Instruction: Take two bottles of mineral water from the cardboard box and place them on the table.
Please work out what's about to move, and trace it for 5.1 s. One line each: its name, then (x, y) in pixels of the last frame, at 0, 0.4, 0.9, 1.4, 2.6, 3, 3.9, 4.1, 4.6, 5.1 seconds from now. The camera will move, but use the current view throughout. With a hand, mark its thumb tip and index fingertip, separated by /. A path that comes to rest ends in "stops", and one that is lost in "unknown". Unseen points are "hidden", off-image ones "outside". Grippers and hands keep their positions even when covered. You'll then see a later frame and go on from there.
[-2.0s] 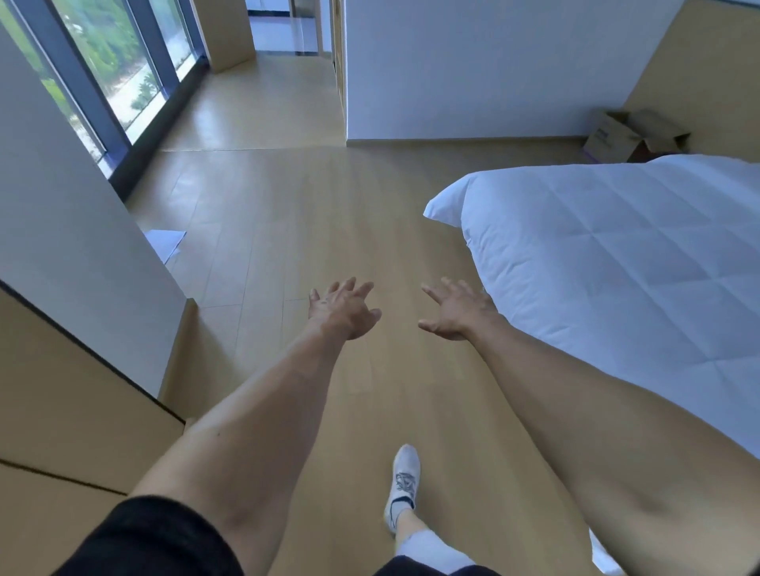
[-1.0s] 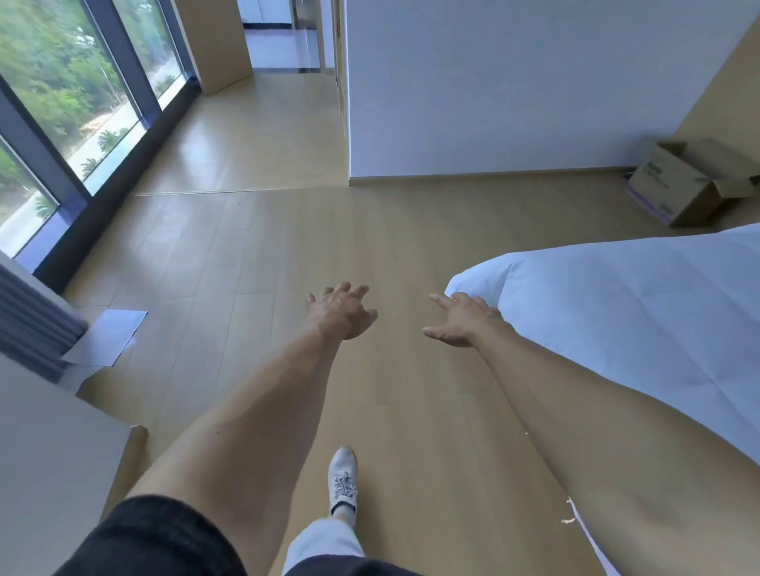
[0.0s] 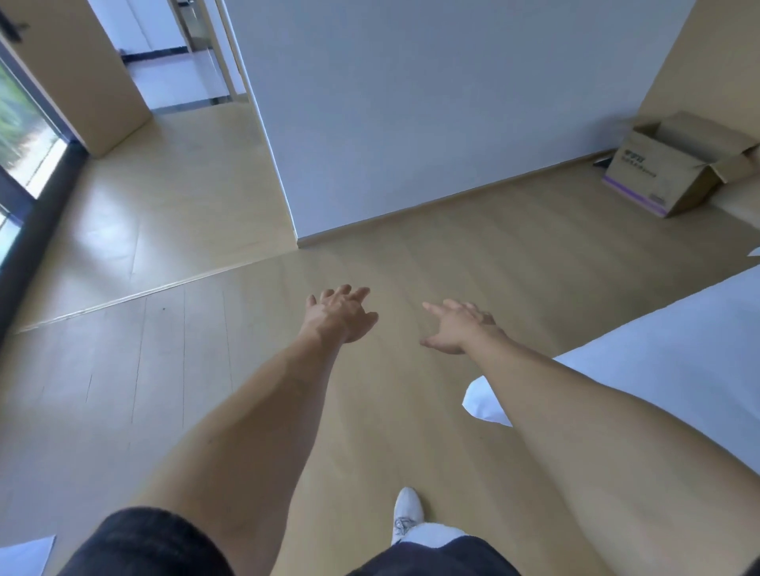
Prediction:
left hand: (373, 311)/(365, 287) (412, 226)/(407, 211) (475, 156)/(480, 145) (545, 136)/(555, 127) (657, 81)/(663, 78) (683, 83)/(689, 80) (706, 73)/(711, 73) (703, 79)/(708, 79) (692, 129)/(697, 130) (675, 169)/(675, 173)
right hand: (419, 338)/(426, 300) (439, 248)/(448, 223) (507, 173)/(524, 157) (569, 150)/(588, 141) (680, 88)/(697, 84) (700, 85)/(716, 83) (731, 81)/(742, 82) (726, 88)/(736, 90) (701, 138)/(709, 140) (685, 175)/(686, 175)

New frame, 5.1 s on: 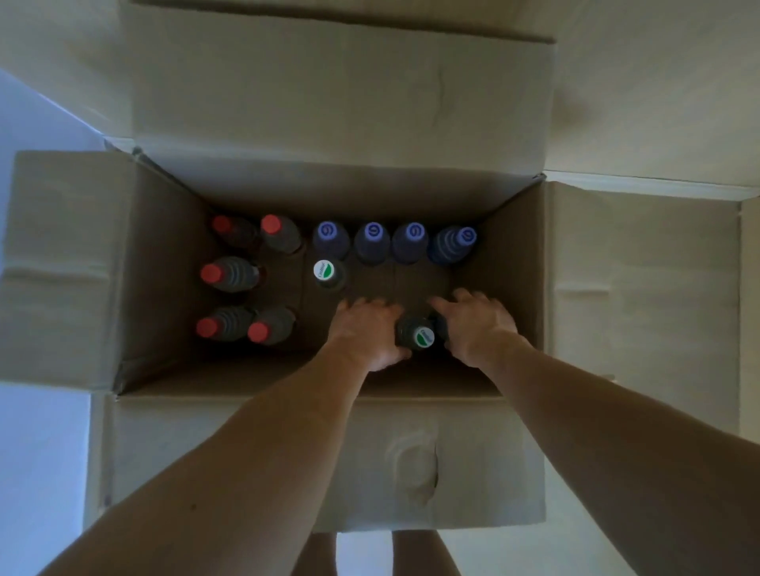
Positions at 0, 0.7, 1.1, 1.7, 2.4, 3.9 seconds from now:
green-label water bottle: (417, 334) (397, 319) (372, 309) (376, 310) (378, 311) (331, 76)
green-label water bottle: (442, 327) (435, 323) (432, 321) (433, 323) (423, 295) (563, 151)
left hand: (413, 352)/(401, 315) (397, 331)/(396, 313) (371, 319)/(375, 297) (378, 318)/(379, 284) (373, 330)/(373, 284) unknown
right hand: (446, 339)/(430, 295) (449, 332)/(433, 310) (447, 326)/(435, 314) (448, 338)/(436, 315) (419, 318)/(414, 283) outside

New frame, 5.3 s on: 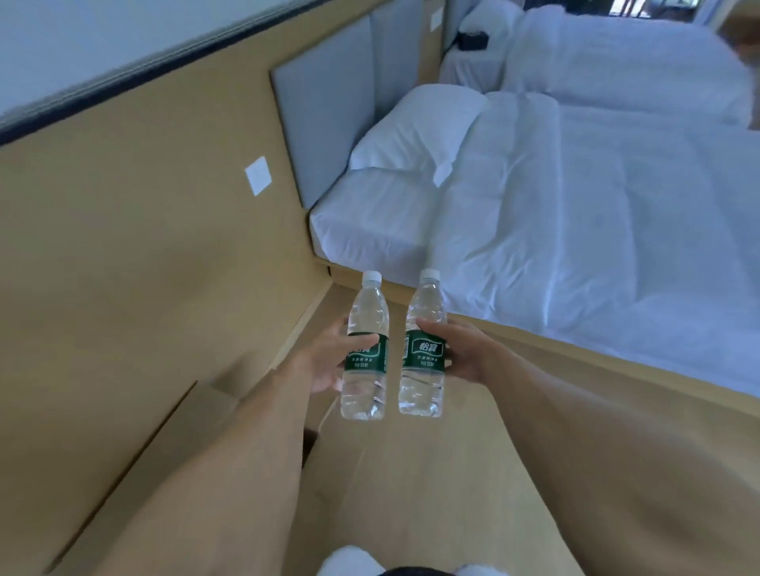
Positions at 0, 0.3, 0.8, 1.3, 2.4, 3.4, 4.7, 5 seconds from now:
green-label water bottle: (367, 350) (546, 355) outside outside outside outside outside outside
green-label water bottle: (424, 348) (611, 374) outside outside outside outside outside outside
left hand: (379, 343)/(372, 322) (567, 351)/(548, 329) outside outside outside outside outside outside
right hand: (413, 326)/(414, 329) (606, 348)/(599, 354) outside outside outside outside outside outside

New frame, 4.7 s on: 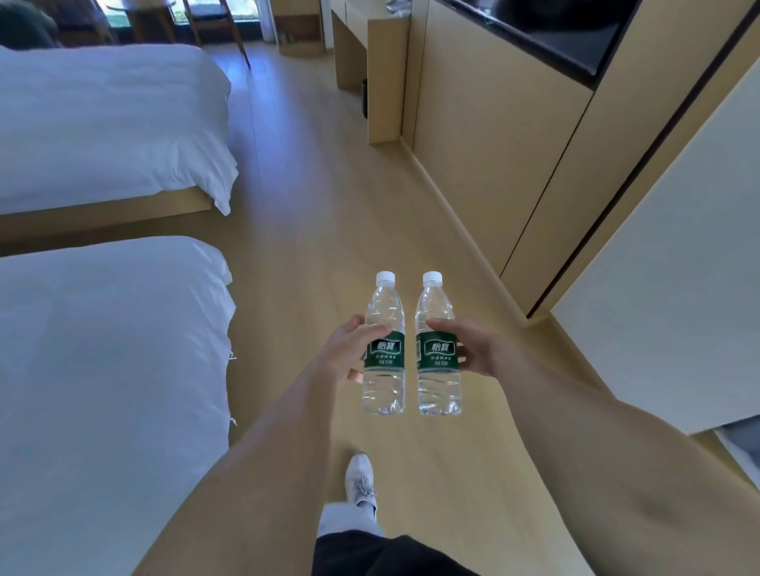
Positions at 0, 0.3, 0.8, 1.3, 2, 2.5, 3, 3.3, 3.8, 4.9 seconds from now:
green-label water bottle: (384, 348) (353, 254) (325, 189) (307, 123) (286, 79) (279, 64) (280, 39) (284, 33) (288, 14) outside
green-label water bottle: (437, 348) (401, 259) (358, 186) (336, 119) (310, 76) (300, 64) (297, 38) (300, 32) (301, 12) outside
left hand: (390, 329)/(384, 326) (357, 236)/(349, 243) (324, 177)/(323, 177) (305, 111)/(305, 117) (284, 69)/(286, 74) (278, 54)/(279, 59) (280, 29)/(279, 36) (284, 24)/(284, 30) (288, 6)/(290, 12) outside
right hand: (421, 325)/(425, 333) (388, 242)/(394, 250) (347, 172)/(351, 181) (326, 104)/(329, 119) (300, 62)/(307, 77) (292, 52)/(297, 66) (290, 28)/(294, 39) (294, 22)/(298, 34) (298, 2)/(300, 13) outside

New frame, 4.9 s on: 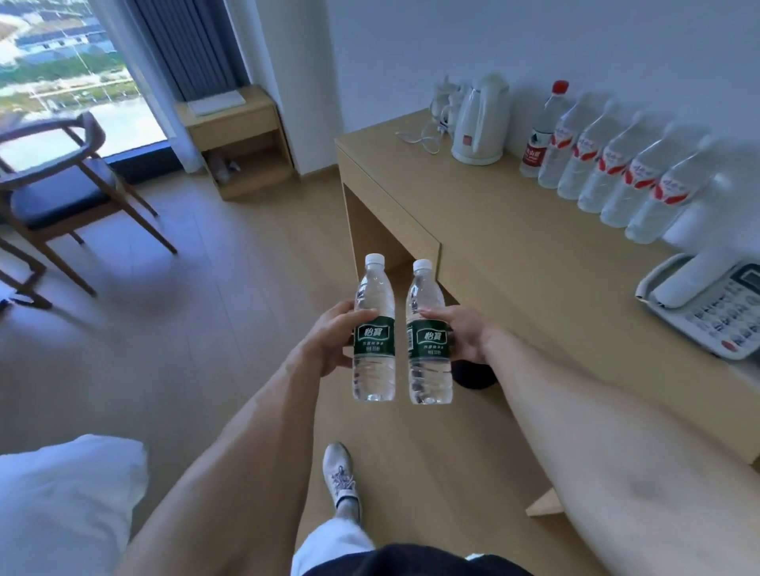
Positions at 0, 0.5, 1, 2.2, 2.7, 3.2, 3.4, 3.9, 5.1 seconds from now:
green-label water bottle: (374, 333) (401, 207) (469, 157) (508, 118) (505, 106) (510, 97) stops
green-label water bottle: (427, 336) (440, 236) (501, 187) (536, 148) (533, 139) (533, 139) (534, 139) (539, 131) (541, 129)
left hand: (378, 315)/(373, 308) (412, 207)/(416, 210) (484, 165)/(488, 169) (510, 154)/(522, 130) (525, 130)/(527, 114) (530, 120)/(526, 101) stops
right hand: (416, 313)/(412, 322) (439, 221)/(438, 230) (505, 175)/(503, 187) (523, 164)/(555, 150) (529, 154)/(555, 147) (529, 151)/(560, 143) (533, 147)/(563, 138) (541, 141)/(563, 134) (543, 137)/(564, 132)

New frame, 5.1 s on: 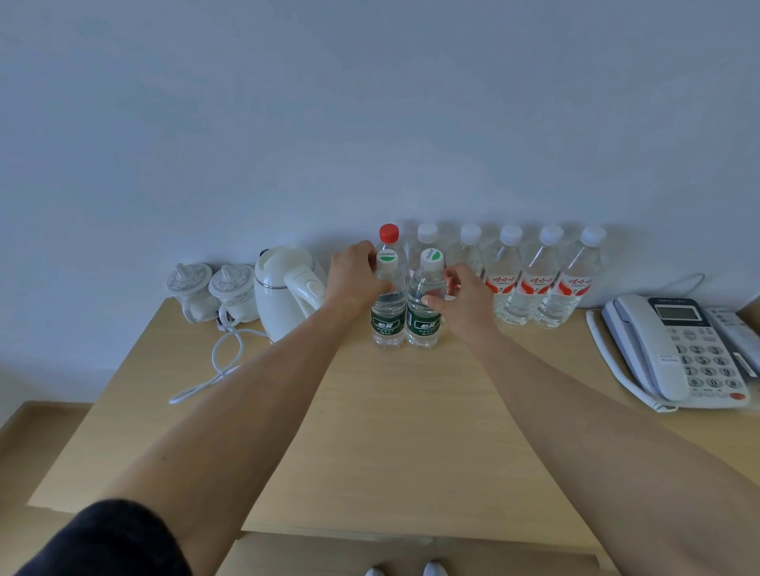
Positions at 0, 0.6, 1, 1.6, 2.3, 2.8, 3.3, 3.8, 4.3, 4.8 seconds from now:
left hand: (392, 287)/(374, 270) (392, 289)/(371, 273) (356, 247)/(365, 235) (474, 200)/(472, 190) (730, 367)/(725, 352) outside outside outside outside unknown
right hand: (421, 300)/(441, 283) (421, 301)/(441, 281) (440, 293)/(449, 265) (514, 268)/(526, 253) outside outside outside unknown

